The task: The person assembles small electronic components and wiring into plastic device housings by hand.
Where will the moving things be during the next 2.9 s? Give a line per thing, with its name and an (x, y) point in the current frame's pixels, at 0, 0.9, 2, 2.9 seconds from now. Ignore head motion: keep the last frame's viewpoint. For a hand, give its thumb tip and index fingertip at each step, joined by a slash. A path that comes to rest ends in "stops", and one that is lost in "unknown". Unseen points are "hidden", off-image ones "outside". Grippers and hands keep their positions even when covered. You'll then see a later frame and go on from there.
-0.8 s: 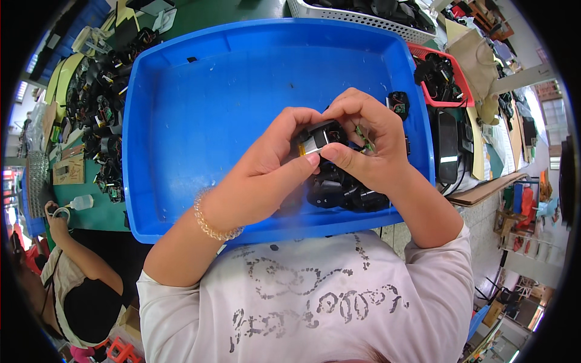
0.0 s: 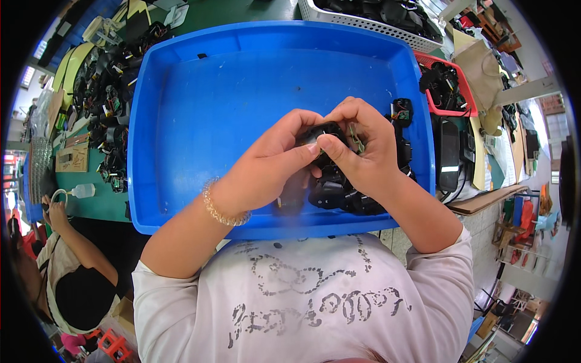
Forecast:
black plastic device housing: (326, 143) (81, 158) hidden hidden
green-handled snips: (356, 139) (384, 125) (365, 104) (441, 74)
black plastic device housing: hidden (317, 148) (317, 148) (341, 117)
left hand: (320, 144)/(327, 127) (65, 152)/(74, 137) (89, 157)/(83, 159) (342, 127)/(342, 99)
right hand: (318, 141)/(330, 127) (347, 132)/(352, 108) (343, 106)/(344, 103) (433, 58)/(416, 59)

